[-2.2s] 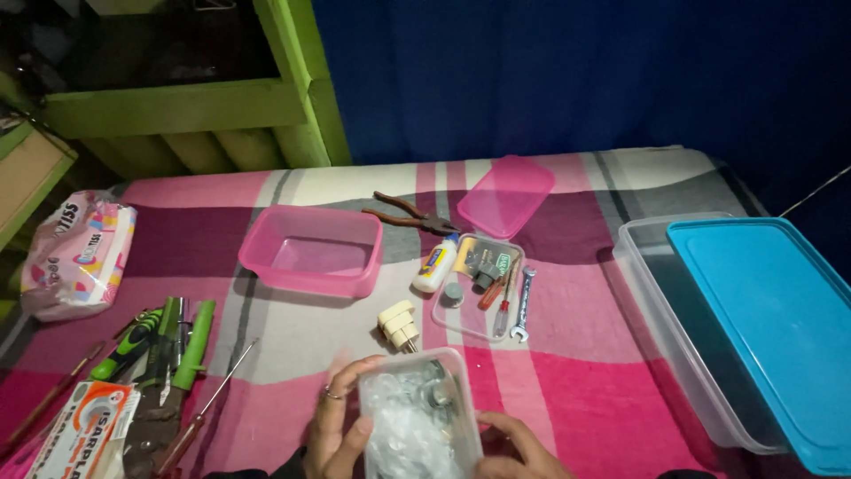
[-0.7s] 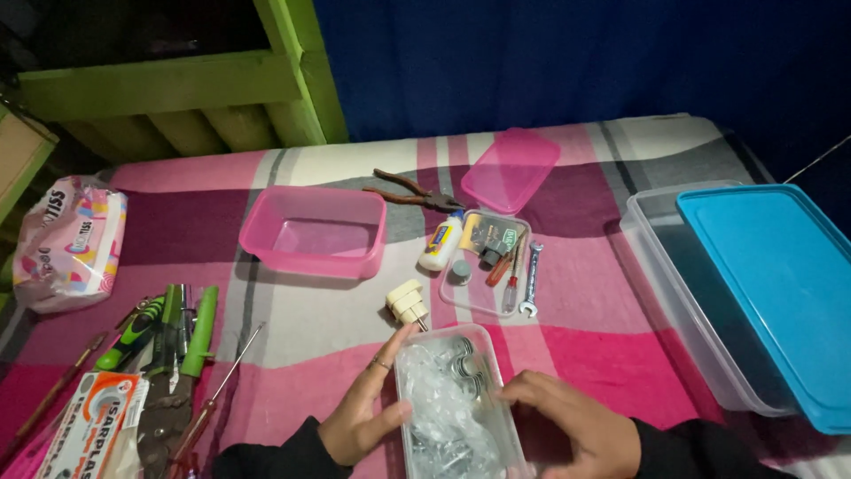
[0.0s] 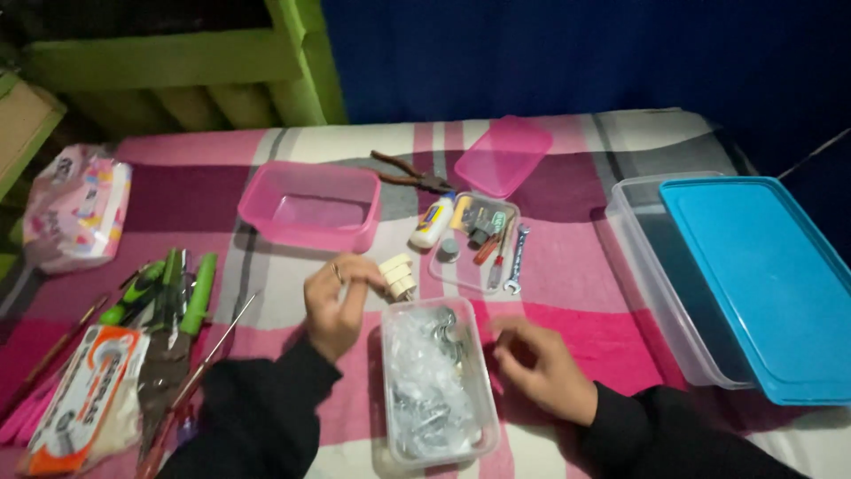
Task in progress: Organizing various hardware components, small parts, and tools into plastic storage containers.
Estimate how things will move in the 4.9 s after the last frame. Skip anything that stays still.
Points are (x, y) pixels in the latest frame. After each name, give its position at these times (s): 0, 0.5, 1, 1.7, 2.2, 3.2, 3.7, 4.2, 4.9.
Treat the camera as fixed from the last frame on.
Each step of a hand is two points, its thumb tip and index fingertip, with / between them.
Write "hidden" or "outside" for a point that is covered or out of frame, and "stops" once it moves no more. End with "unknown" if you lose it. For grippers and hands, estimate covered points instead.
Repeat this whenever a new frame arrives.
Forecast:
gray PVC socket fitting: (448, 249) (448, 249) hidden hidden (425, 312) (424, 313) (424, 313) (424, 313) (416, 317)
dark gray threaded PVC fitting: (479, 236) (479, 236) (479, 236) (479, 236) (479, 236) (479, 236) (479, 237) (470, 255) (468, 269)
left hand: (365, 279)/(379, 288) (387, 280)/(392, 272) (411, 330)/(414, 314) (402, 340)/(407, 318) (401, 337)/(406, 321) (411, 344)/(411, 331) (419, 323)/(417, 307) (415, 341)/(427, 312) (413, 337)/(409, 310)
right hand: (495, 361)/(484, 339) (467, 267)/(451, 233) (471, 262)/(465, 234) (433, 330)/(432, 318) (437, 338)/(423, 309) (484, 244)/(491, 207) (476, 254)/(483, 236) (472, 271)/(466, 241) (464, 283)/(480, 261)

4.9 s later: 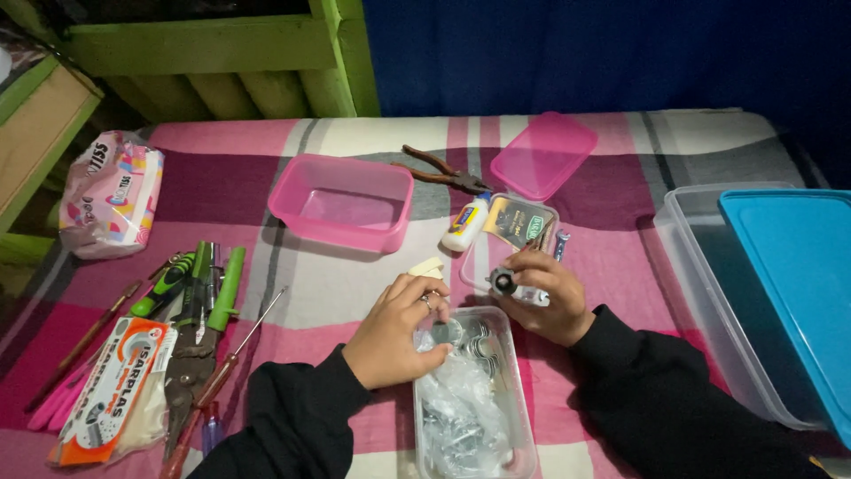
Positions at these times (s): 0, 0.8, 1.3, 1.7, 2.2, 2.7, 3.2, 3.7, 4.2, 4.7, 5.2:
gray PVC socket fitting: (447, 331) (439, 321) (439, 317) (440, 307) (442, 311) (446, 315) stops
dark gray threaded PVC fitting: (504, 282) (498, 290) (499, 290) (475, 313) (471, 315) (475, 319) stops
left hand: (442, 351)/(439, 322) (438, 336)/(426, 312) (427, 326)/(436, 283) (436, 319)/(438, 293) (439, 327)/(440, 299) (440, 324)/(444, 301) (443, 327)/(441, 297) (445, 331)/(437, 302) (444, 335)/(441, 304) stops
right hand: (497, 296)/(518, 275) (495, 303)/(505, 289) (493, 302)/(515, 292) (483, 337)/(483, 306) (488, 338)/(485, 317) (487, 331)/(487, 321) (488, 339)/(487, 315) (487, 332)/(488, 304) (488, 345)/(490, 324) (493, 340)/(494, 317) (489, 336)/(488, 309)

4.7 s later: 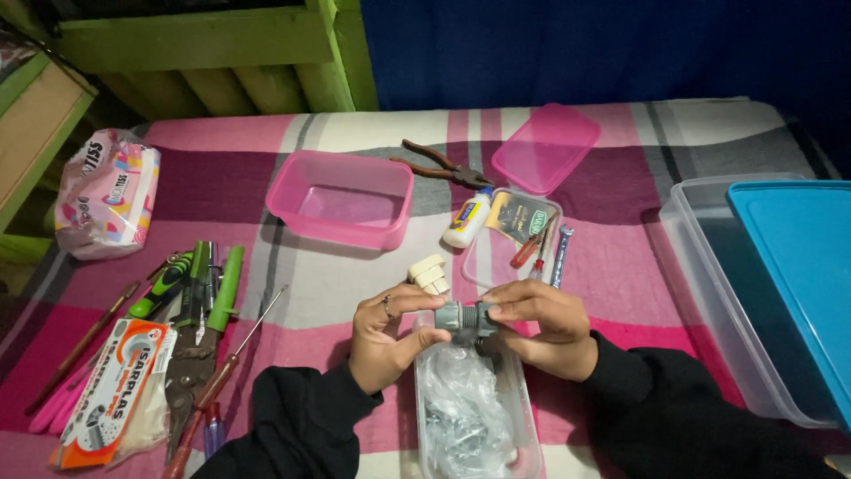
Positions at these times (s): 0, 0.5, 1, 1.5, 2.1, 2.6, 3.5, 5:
gray PVC socket fitting: (448, 317) (448, 316) (453, 321) (444, 313) (442, 311) (439, 307) (446, 323) (485, 300)
dark gray threaded PVC fitting: (483, 319) (482, 318) (485, 321) (477, 313) (475, 311) (471, 309) (480, 323) (501, 299)
left hand: (447, 337)/(442, 306) (449, 336)/(442, 306) (449, 344)/(446, 327) (444, 333)/(433, 313) (439, 325)/(434, 295) (433, 318)/(432, 289) (445, 328)/(438, 309) (438, 362)/(433, 281)
right hand: (496, 336)/(496, 314) (492, 333)/(490, 305) (491, 333)/(493, 316) (529, 294)/(502, 294) (483, 331)/(481, 292) (486, 326)/(478, 293) (475, 348)/(486, 301) (517, 297)/(478, 304)

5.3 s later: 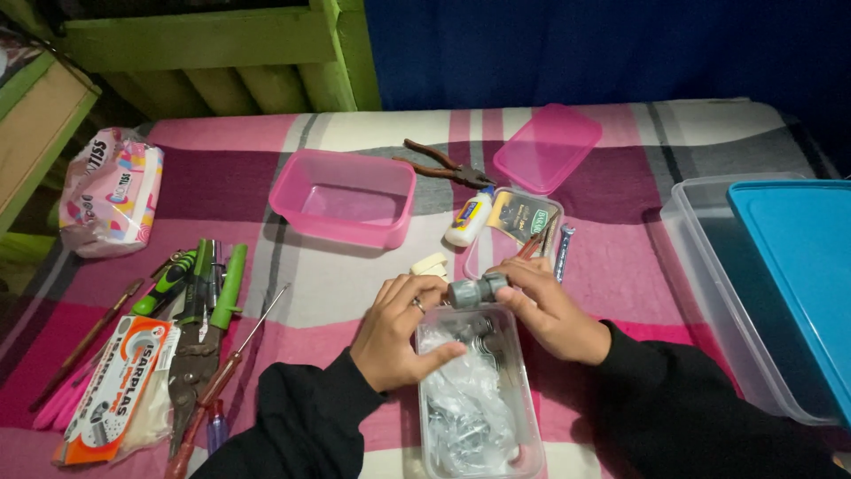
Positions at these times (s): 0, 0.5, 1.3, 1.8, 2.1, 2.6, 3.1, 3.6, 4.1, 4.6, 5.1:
gray PVC socket fitting: (463, 294) (445, 326) stops
dark gray threaded PVC fitting: (492, 287) (472, 326) stops
clear plastic bag of screws: (468, 408) (468, 408) (468, 408) (478, 427) (481, 433) (488, 437) (492, 433) (484, 437) (476, 408) stops
left hand: (463, 354)/(447, 298) (455, 364)/(426, 247) (455, 362)/(441, 263) (490, 414)/(461, 396) (489, 429)/(460, 407) (486, 434)/(458, 413) (489, 430)/(459, 413) (475, 385)/(451, 348) (474, 386)/(459, 329) (432, 287)/(436, 257) (436, 293)/(411, 272)
right hand: (502, 296)/(488, 284) (472, 349)/(466, 308) (486, 344)/(471, 325) (504, 342)/(487, 328) (503, 370)/(486, 348) (487, 380)/(474, 347) (488, 373)/(484, 354) (487, 389)/(474, 333) (529, 384)/(524, 317) (565, 376)/(550, 365) outside/(501, 440)

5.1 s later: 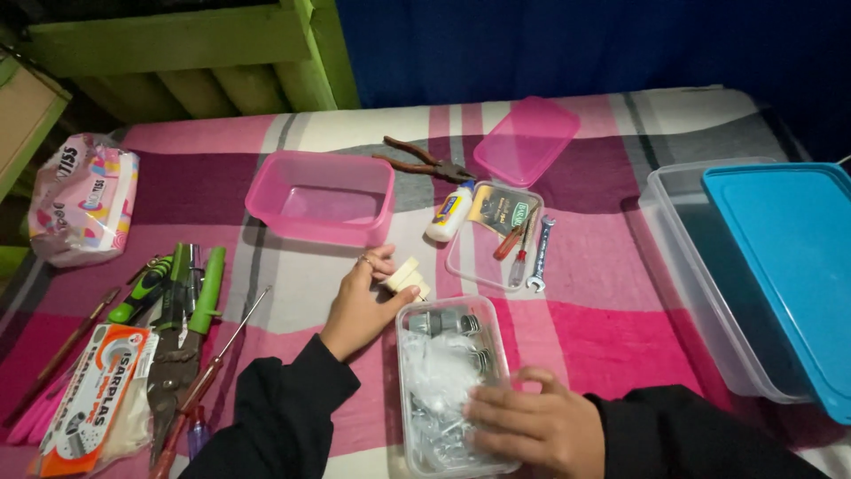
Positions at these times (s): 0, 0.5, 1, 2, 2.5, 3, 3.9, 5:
cream plug adapter: (406, 281) (398, 299) (488, 379) (481, 408) (467, 360) (462, 370) (452, 348) (424, 350)
bunch of metal pipe clamps: (476, 354) (476, 354) (476, 354) (476, 354) (476, 354) (476, 354) (476, 354) (470, 323)
left hand: (413, 291)/(387, 271) (408, 313)/(386, 289) (480, 437)/(504, 370) (476, 442)/(493, 389) (476, 407)/(466, 328) (467, 413)/(467, 339) (447, 373)/(447, 322) (401, 362)/(402, 329)
right hand: (517, 474)/(478, 432) (502, 459)/(478, 446) (538, 458)/(530, 448) (523, 456)/(520, 429) (537, 472)/(512, 421) (538, 465)/(512, 418) (491, 399)/(481, 352) (481, 350)/(487, 330)

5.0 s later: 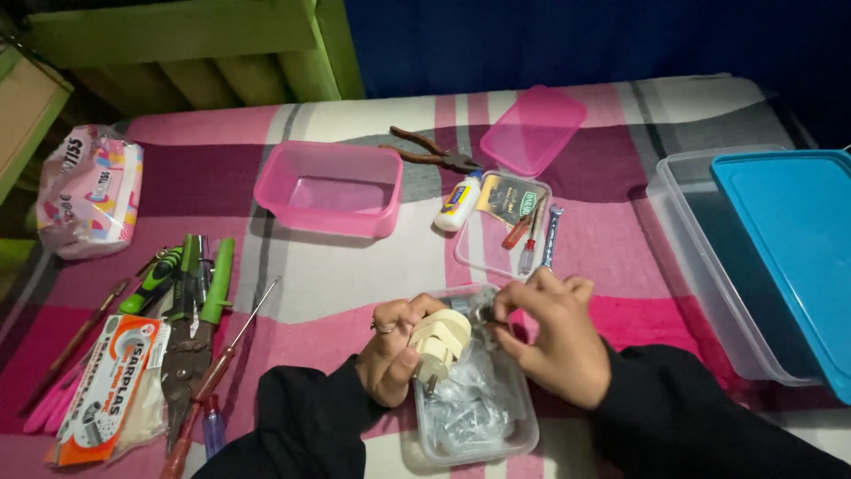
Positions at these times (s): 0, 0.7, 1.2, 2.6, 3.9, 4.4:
cream plug adapter: (439, 341) (438, 340) (436, 339) (472, 326) (503, 288) (477, 345)
bunch of metal pipe clamps: (487, 314) (487, 369) (460, 401) (494, 417) stops
left hand: (416, 352)/(416, 319) (419, 355)/(414, 319) (417, 357)/(411, 319) (472, 366)/(440, 303) (435, 338)/(453, 310) (444, 340)/(457, 300)
right hand: (495, 340)/(502, 321) (501, 415)/(488, 392) (488, 418)/(470, 393) (509, 396)/(502, 374) (526, 305)/(511, 260) (499, 388)/(499, 365)

